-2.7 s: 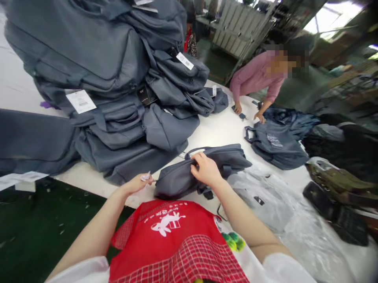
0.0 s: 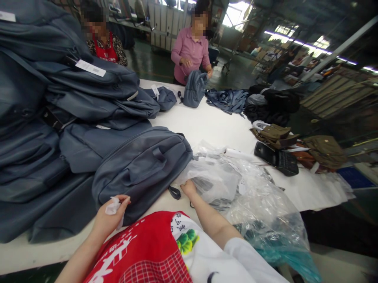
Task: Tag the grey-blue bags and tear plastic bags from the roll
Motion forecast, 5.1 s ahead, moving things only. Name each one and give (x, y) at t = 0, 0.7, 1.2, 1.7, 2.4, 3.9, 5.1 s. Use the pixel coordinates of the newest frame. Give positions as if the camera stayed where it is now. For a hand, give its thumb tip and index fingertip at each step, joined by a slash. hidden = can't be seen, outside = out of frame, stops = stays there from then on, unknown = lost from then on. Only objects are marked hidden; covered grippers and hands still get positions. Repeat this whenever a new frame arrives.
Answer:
white cloth scrap: (113, 207) (108, 211) (167, 192) (139, 190) (150, 185) (160, 194) (149, 193)
black and white hang tags: hidden hidden (174, 199) (159, 194) (160, 181) (160, 177) (156, 194)
left hand: (130, 198)/(128, 199) (128, 202)/(127, 203) (174, 209)/(179, 189) (155, 188)/(154, 190) (159, 188)/(156, 174) (151, 186)/(154, 180) (157, 184)/(156, 180)
right hand: (182, 185)/(185, 182) (188, 183)/(186, 189) (186, 177)/(184, 183) (170, 173)/(169, 178) (168, 178)/(168, 190) (165, 178)/(165, 189) (158, 189)/(158, 198)

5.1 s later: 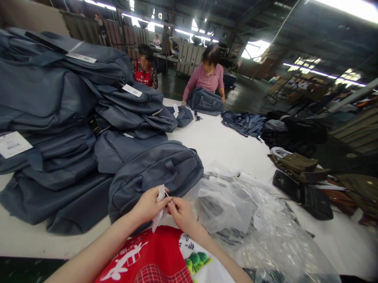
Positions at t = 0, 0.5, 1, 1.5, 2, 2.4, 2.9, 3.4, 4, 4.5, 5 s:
white cloth scrap: (160, 204) (152, 207) (152, 212) (153, 212) (152, 212) (152, 212) (153, 212) (149, 210) (156, 210) (142, 214) (85, 195)
black and white hang tags: (166, 206) (167, 205) (164, 210) (164, 211) (162, 211) (163, 208) (161, 211) (163, 214) (164, 209) (148, 218) (92, 196)
left hand: (168, 196)/(167, 192) (165, 203)/(162, 205) (161, 205)/(160, 207) (160, 206)/(159, 208) (160, 205)/(161, 207) (160, 205)/(160, 203) (161, 202)/(157, 205) (156, 201)/(157, 201) (166, 200)/(164, 198) (153, 204)/(151, 207) (100, 183)/(98, 186)
right hand: (169, 202)/(167, 211) (177, 191)/(177, 197) (169, 201)/(168, 197) (171, 201)/(168, 204) (164, 202)/(164, 209) (181, 181)/(180, 183) (171, 188)/(169, 190) (167, 192)/(165, 195) (168, 190)/(163, 190) (163, 185)/(153, 188) (151, 177)/(149, 172)

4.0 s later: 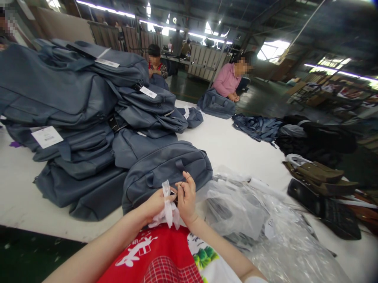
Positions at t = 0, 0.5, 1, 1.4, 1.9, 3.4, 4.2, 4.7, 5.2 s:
white cloth scrap: (168, 206) (154, 209) (105, 186) (126, 168) (128, 172) (139, 184) (146, 188) (140, 188) (143, 193)
black and white hang tags: (175, 206) (159, 212) (111, 187) (132, 170) (140, 163) (152, 185) (161, 185) (159, 187) (156, 189)
left hand: (177, 197)/(175, 195) (164, 200)/(162, 202) (118, 176)/(116, 179) (138, 162)/(137, 166) (141, 172)/(139, 167) (152, 174)/(153, 176) (149, 176)/(149, 181) (148, 177)/(139, 184) (147, 174)/(145, 186)
right hand: (179, 188)/(174, 187) (174, 183)/(165, 185) (162, 174)/(160, 170) (147, 162)/(145, 159) (148, 161)/(147, 163) (147, 218)/(141, 196) (148, 206)/(146, 196) (154, 212)/(152, 208) (158, 191)/(157, 192)

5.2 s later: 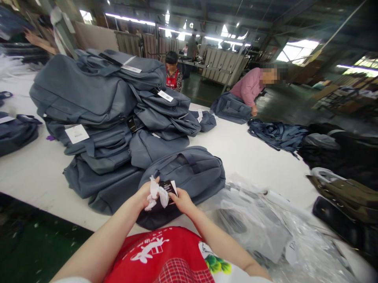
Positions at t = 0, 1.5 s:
white cloth scrap: (156, 193) (148, 208)
black and white hang tags: (168, 191) (183, 204)
left hand: (161, 175)/(158, 187) (148, 208)/(150, 196)
right hand: (170, 194)/(169, 194) (184, 210)/(184, 208)

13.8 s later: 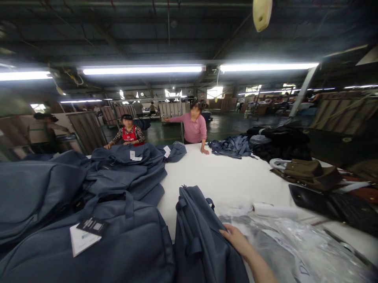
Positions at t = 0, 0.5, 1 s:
grey-blue bag: (204, 240) (200, 233) (201, 258)

